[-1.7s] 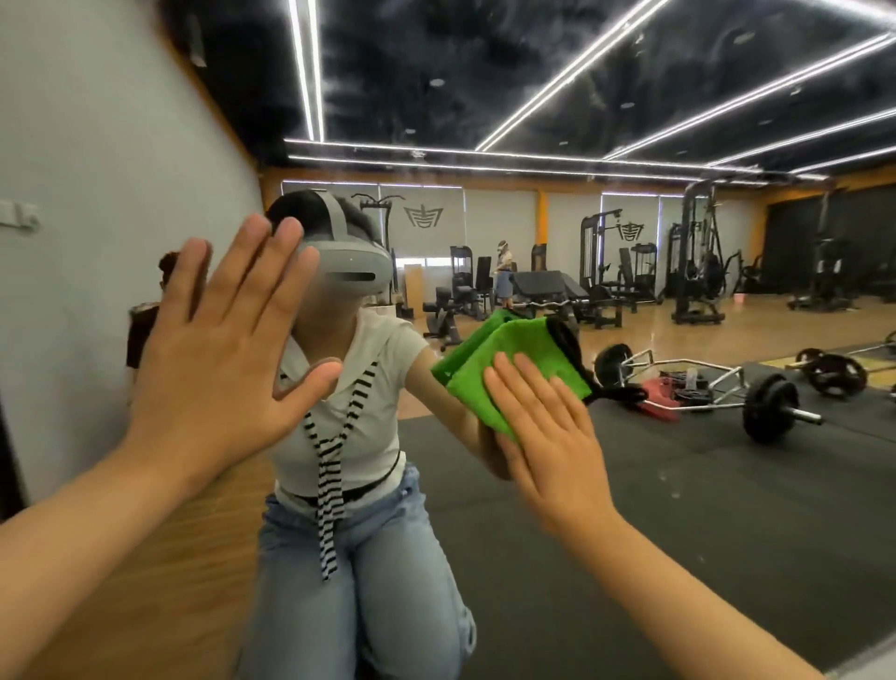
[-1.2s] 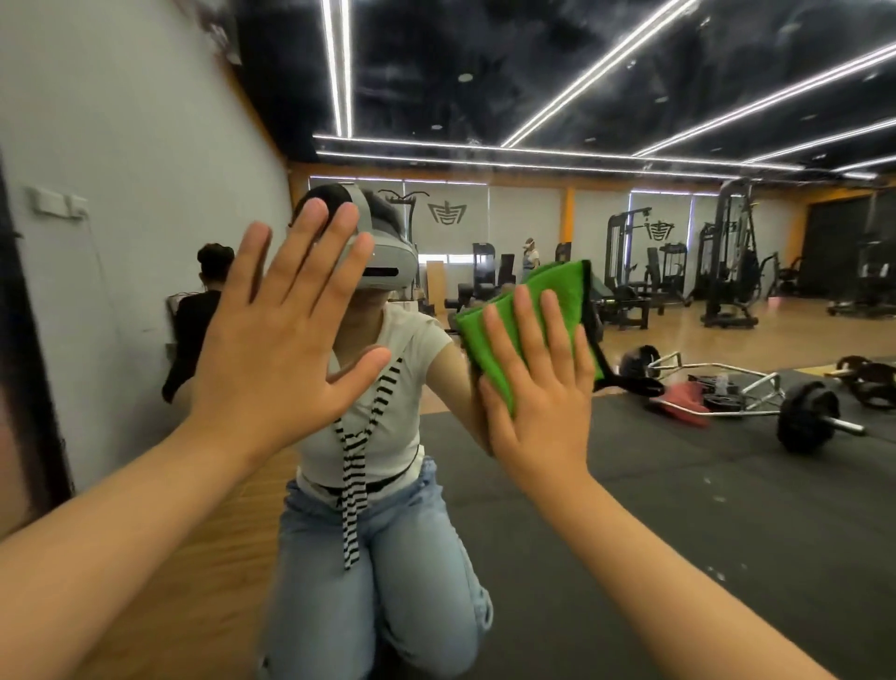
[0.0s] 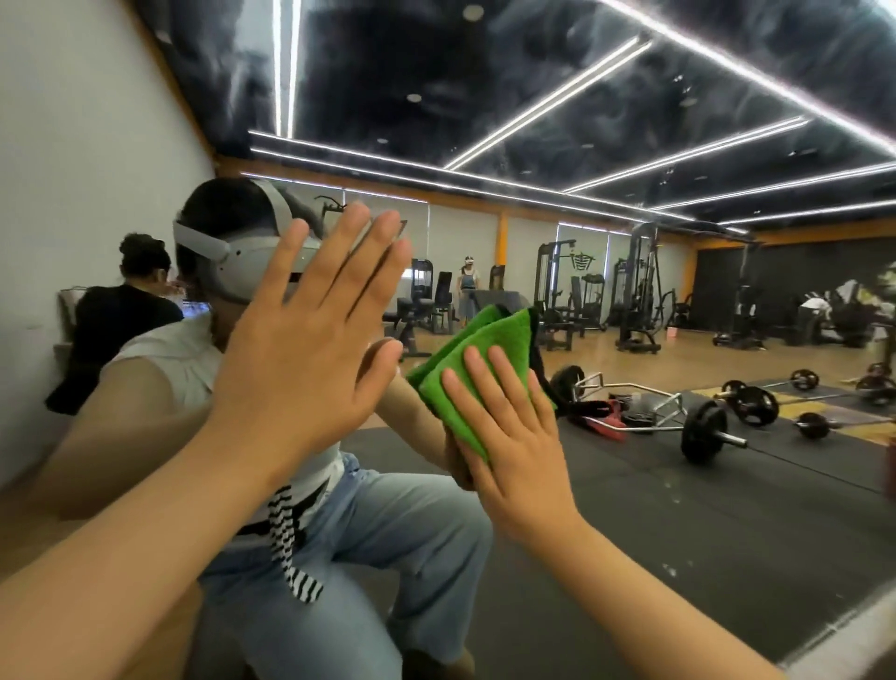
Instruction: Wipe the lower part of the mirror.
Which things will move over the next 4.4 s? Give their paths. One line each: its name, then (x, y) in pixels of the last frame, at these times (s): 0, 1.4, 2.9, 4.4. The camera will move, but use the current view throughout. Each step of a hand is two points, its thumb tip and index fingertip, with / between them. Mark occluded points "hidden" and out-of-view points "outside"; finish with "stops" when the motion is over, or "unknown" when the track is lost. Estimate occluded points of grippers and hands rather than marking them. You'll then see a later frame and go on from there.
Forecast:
green cleaning cloth: (487, 379) (545, 286) (660, 263) (641, 386)
left hand: (400, 332)/(398, 224) (397, 333)/(393, 227) (521, 338)/(525, 256) (623, 350)/(629, 282)
right hand: (460, 423)/(453, 361) (528, 337)/(517, 274) (648, 244)/(656, 199) (606, 394)/(613, 349)

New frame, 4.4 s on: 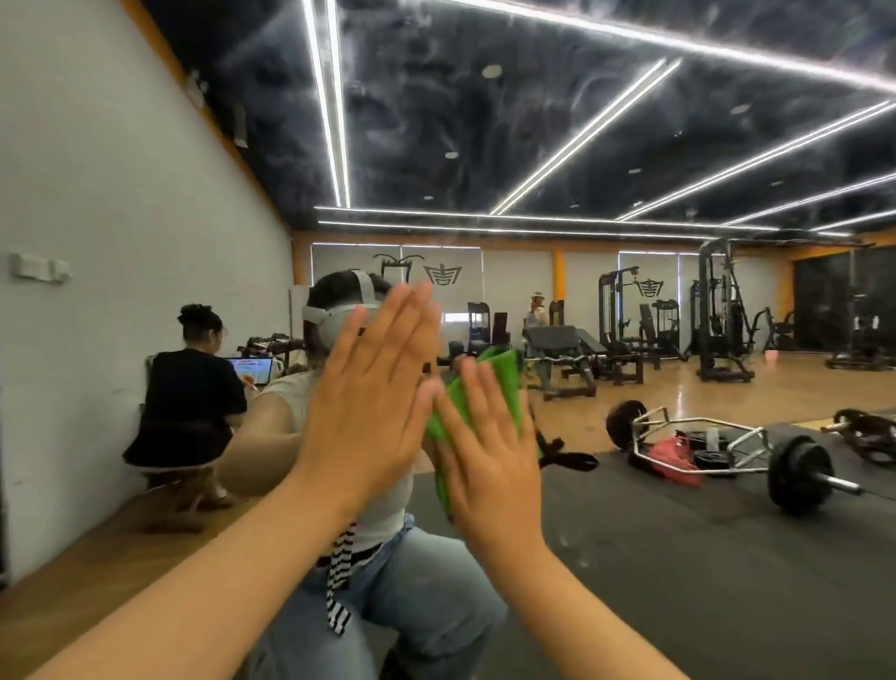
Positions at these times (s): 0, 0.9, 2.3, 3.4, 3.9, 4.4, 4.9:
green cleaning cloth: (483, 414) (561, 421) (588, 249) (703, 297) (731, 329) (707, 391) (696, 452)
left hand: (433, 371)/(427, 292) (435, 374)/(427, 295) (470, 387)/(414, 304) (569, 328)/(564, 250) (574, 326)/(568, 250) (566, 330)/(566, 253) (569, 332)/(571, 252)
right hand: (439, 425)/(444, 372) (533, 421)/(550, 365) (561, 269)/(561, 211) (674, 311)/(703, 248) (695, 348)/(727, 285) (673, 421)/(696, 352) (650, 482)/(677, 414)

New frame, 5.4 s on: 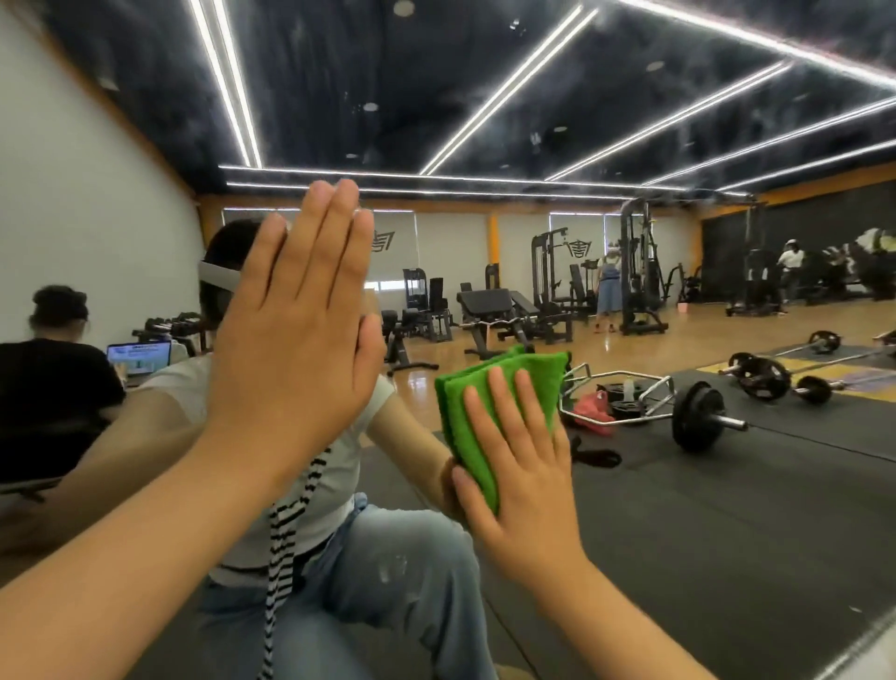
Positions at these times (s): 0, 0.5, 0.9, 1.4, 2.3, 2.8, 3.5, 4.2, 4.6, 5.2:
green cleaning cloth: (504, 418) (500, 263) (503, 184) (553, 208) (598, 299) (633, 367) (578, 445) (698, 411) (749, 387) (766, 324)
left hand: (373, 303)/(354, 191) (373, 304)/(352, 193) (392, 315)/(345, 191) (413, 333)/(359, 200) (542, 325)/(550, 248) (578, 327)/(556, 246) (578, 326)/(563, 241) (580, 327)/(563, 242) (681, 319)/(683, 237) (671, 345)/(676, 270)
right hand: (457, 457)/(472, 376) (477, 294)/(490, 221) (485, 203)/(494, 130) (526, 235)/(526, 164) (581, 348)/(572, 291) (621, 400)/(634, 337) (543, 473)/(544, 414) (670, 402)/(700, 357) (729, 377)/(759, 338) (743, 321)/(776, 286)

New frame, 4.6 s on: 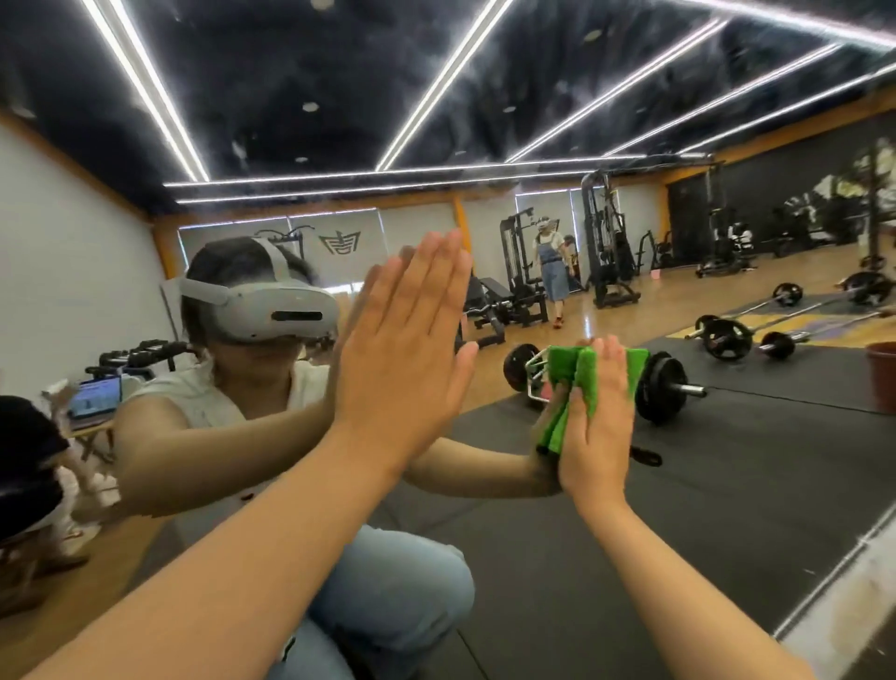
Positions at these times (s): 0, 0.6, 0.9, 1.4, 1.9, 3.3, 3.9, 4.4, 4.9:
green cleaning cloth: (599, 390) (610, 318) (584, 294) (539, 274) (521, 274) (555, 224) (542, 439) (549, 509) (591, 509)
left hand: (473, 335)/(459, 242) (483, 361)/(471, 278) (481, 352)/(461, 268) (480, 348)/(444, 264) (466, 349)/(437, 264) (471, 356)/(443, 271) (467, 359)/(438, 274) (436, 534)/(420, 460) (437, 532)/(424, 461)
right hand: (579, 381)/(605, 335) (586, 319)/(619, 275) (566, 296)/(582, 243) (508, 271)/(532, 213) (492, 275)/(514, 213) (522, 232)/(544, 172) (525, 470)/(501, 418) (535, 540)/(509, 499) (583, 536)/(563, 491)

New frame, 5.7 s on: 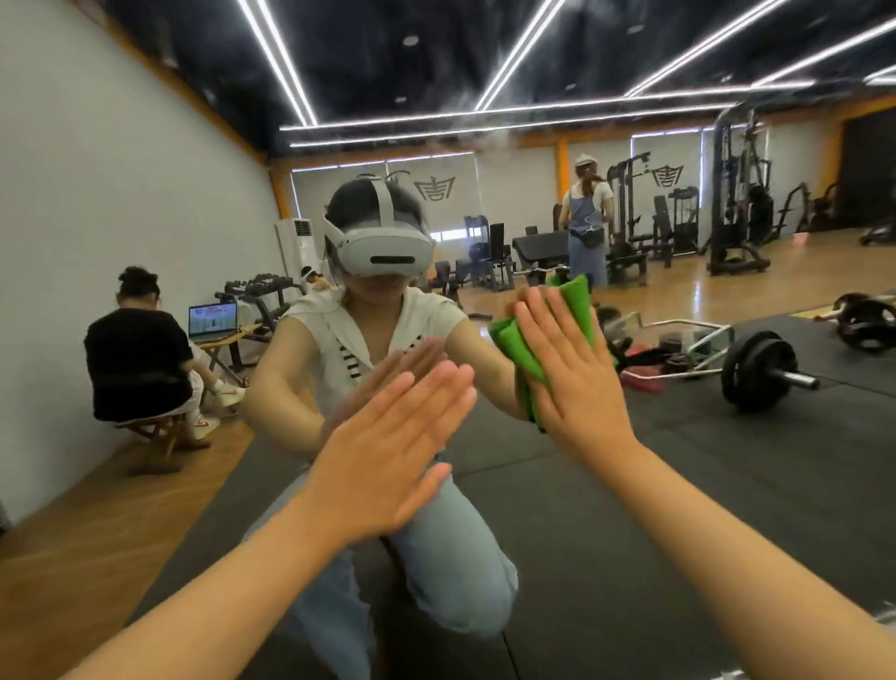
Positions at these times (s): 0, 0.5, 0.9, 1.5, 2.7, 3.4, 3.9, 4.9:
green cleaning cloth: (549, 336) (569, 245) (549, 147) (741, 136) (744, 235) (552, 405) (601, 428) (658, 352)
left hand: (446, 449)/(463, 367) (464, 225)/(452, 134) (459, 226)/(445, 138) stops
right hand: (533, 358)/(528, 299) (553, 267)/(542, 205) (534, 164)/(529, 96) (719, 118)/(768, 73) (729, 220)/(780, 179) (542, 433)/(521, 378) (585, 450)/(581, 391) (635, 353)/(661, 296)

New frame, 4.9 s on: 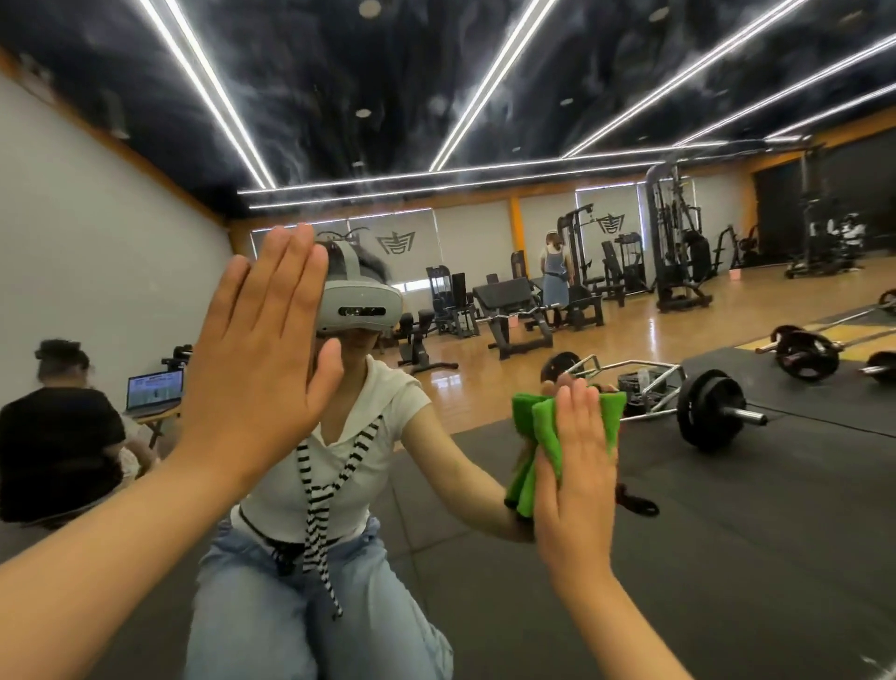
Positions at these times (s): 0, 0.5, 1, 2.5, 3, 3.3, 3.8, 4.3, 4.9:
green cleaning cloth: (571, 443) (488, 413) (517, 414) (608, 542) (622, 534) (615, 524) (604, 456) (627, 376) (584, 360)
left hand: (332, 332)/(309, 233) (354, 336)/(301, 231) (428, 380)/(395, 297) (529, 491)/(522, 415) (525, 491)/(517, 415) (523, 489)/(515, 413) (522, 489)/(512, 410) (524, 489)/(509, 411) (530, 488)/(507, 412)
right hand: (549, 443)/(568, 381) (465, 405)/(488, 340) (499, 413)/(514, 349) (576, 536)/(618, 485) (594, 527)/(627, 476) (583, 519)/(620, 466) (584, 458)/(606, 405) (608, 374)/(637, 325) (563, 364)/(584, 308)

